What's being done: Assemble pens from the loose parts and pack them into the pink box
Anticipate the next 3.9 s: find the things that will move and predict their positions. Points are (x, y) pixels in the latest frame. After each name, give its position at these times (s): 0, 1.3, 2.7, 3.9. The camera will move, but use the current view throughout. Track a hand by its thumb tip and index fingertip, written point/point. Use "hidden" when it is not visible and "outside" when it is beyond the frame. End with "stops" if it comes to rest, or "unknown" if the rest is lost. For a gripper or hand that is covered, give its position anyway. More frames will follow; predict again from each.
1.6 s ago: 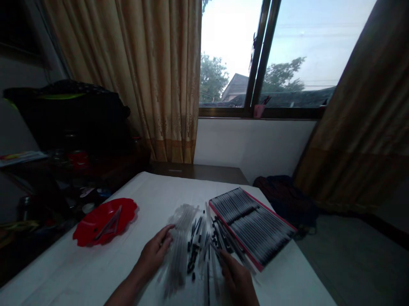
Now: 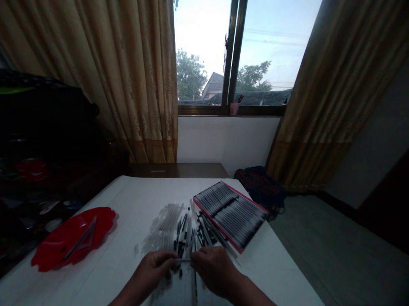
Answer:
clear pen with black ink: (184, 260) (243, 214) hidden hidden
left hand: (178, 260)/(179, 263) (140, 242)/(142, 240) (143, 245)/(145, 244) (141, 238)/(144, 236)
right hand: (194, 263)/(196, 268) (244, 213)/(242, 213) (189, 243)/(190, 245) (206, 249)/(211, 231)

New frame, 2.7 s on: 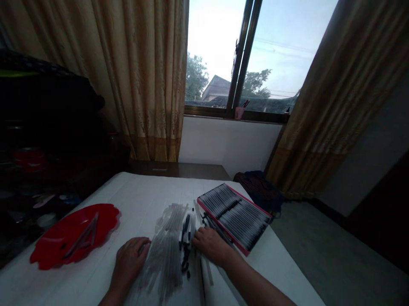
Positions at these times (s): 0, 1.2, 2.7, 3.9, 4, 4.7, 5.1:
clear pen barrel: hidden (215, 242) (215, 237) (208, 256) (208, 256) (213, 252) (209, 254)
thin black ink refill: hidden hidden (199, 220) (198, 249) (199, 249) hidden hidden
left hand: (148, 244)/(149, 244) (146, 237)/(149, 235) (199, 227)/(201, 230) (191, 244)/(192, 250) (191, 242)/(192, 249) (206, 241)/(211, 232) (200, 229)/(204, 220)
right hand: (195, 244)/(196, 246) (214, 250)/(217, 232) (218, 249)/(215, 239) (209, 259)/(204, 254) (209, 259)/(204, 254) (213, 256)/(208, 251) (212, 257)/(207, 252)

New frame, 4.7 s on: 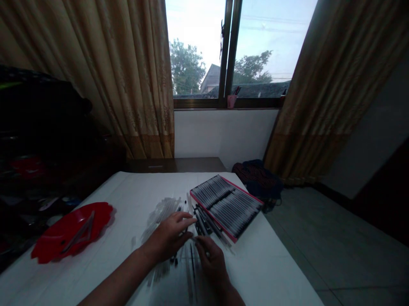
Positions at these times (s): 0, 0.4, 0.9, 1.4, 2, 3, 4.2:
clear pen barrel: (197, 241) (195, 243) (197, 242) (190, 243) stops
left hand: (188, 231)/(194, 222) (183, 220)/(191, 212) (175, 262)/(176, 264) (175, 234)/(177, 233) (180, 239)/(181, 239) stops
right hand: (198, 244)/(193, 240) (197, 245)/(192, 241) (199, 246)/(196, 239) (195, 248)/(190, 245) (194, 251)/(189, 249) (194, 249)/(190, 246) (194, 248)/(190, 246)

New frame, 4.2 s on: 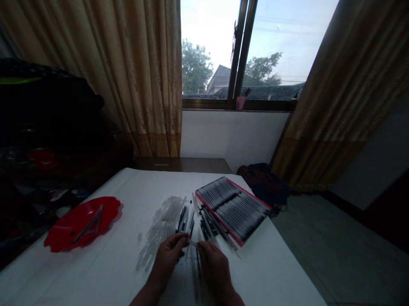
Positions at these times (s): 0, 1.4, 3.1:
left hand: (187, 238)/(188, 237) (178, 232)/(181, 232) (184, 247)/(185, 236)

